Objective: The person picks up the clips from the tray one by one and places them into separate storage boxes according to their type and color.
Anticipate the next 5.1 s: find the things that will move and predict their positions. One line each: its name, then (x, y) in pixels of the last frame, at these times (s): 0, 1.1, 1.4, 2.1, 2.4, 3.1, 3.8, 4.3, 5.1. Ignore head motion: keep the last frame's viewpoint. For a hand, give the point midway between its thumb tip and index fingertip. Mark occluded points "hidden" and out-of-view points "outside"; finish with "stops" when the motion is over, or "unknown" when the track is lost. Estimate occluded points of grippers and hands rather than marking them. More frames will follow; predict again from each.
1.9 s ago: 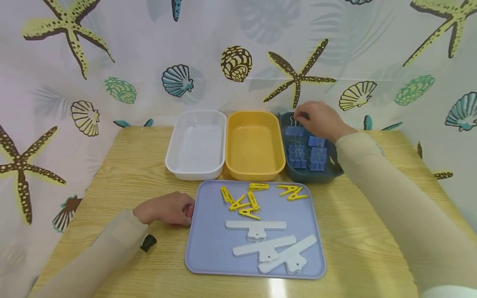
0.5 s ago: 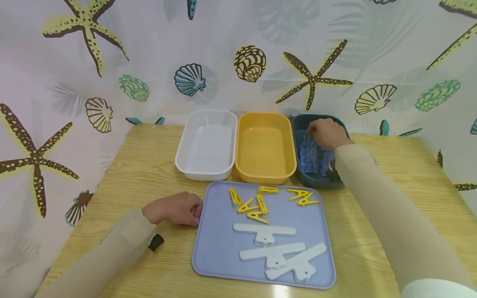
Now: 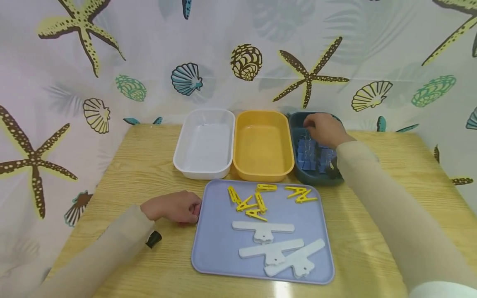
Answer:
yellow clothespin: (234, 195) (234, 195) (234, 195) (234, 197) (234, 199) (235, 200) (235, 196) (241, 192) (249, 184)
left hand: (196, 213) (234, 191) (239, 197) (241, 203) (239, 204) (238, 202) (242, 200) (248, 195) (255, 188)
right hand: (304, 129) (314, 145) (319, 152) (321, 183) (321, 190) (317, 195) stops

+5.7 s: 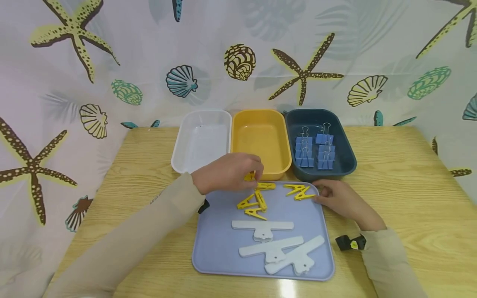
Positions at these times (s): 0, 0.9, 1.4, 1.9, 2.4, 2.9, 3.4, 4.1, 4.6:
yellow clothespin: (250, 176) (252, 170) (255, 166) (256, 163) (257, 161) (256, 160) (256, 159) (255, 160) hidden
left hand: (257, 182) (259, 176) (260, 172) (261, 169) (262, 167) stops

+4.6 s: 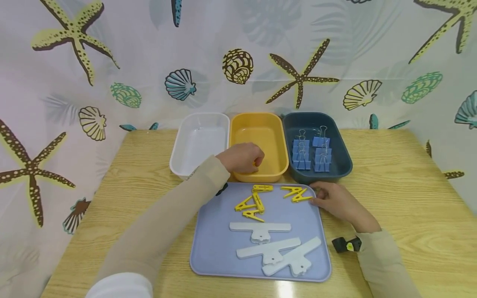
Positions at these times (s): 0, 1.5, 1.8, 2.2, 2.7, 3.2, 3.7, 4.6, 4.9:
left hand: (257, 167) (255, 168) (254, 168) (251, 169) (252, 169) (254, 172) (254, 174) (257, 189) (260, 194)

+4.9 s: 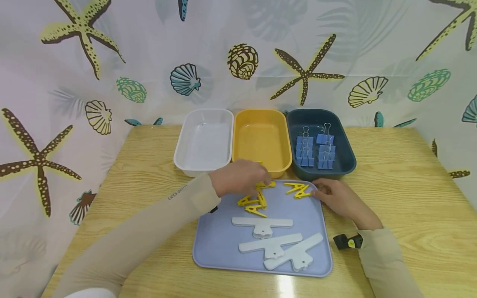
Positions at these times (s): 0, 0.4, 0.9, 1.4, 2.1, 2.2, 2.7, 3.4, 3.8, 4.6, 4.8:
left hand: (263, 190) (265, 193) (266, 193) (267, 194) (273, 194) (272, 193) (266, 190) (264, 187) (264, 185) (267, 177) (266, 173)

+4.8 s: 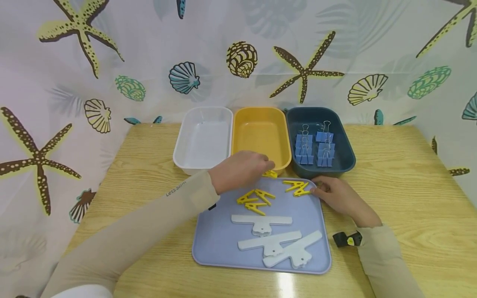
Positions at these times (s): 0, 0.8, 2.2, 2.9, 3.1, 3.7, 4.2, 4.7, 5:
yellow clothespin: (270, 175) (271, 165) (269, 158) (269, 159) (270, 159) (272, 160) (269, 167) stops
left hand: (265, 172) (268, 161) (269, 153) (270, 153) (271, 153) (271, 152) (268, 154) (265, 155) (264, 156)

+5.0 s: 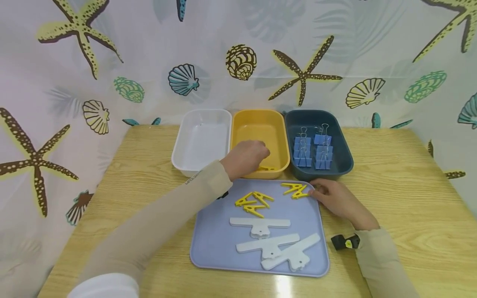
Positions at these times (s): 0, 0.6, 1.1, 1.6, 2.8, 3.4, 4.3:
left hand: (263, 158) (262, 162) (264, 166) (274, 176) (291, 197) (287, 200) (286, 202)

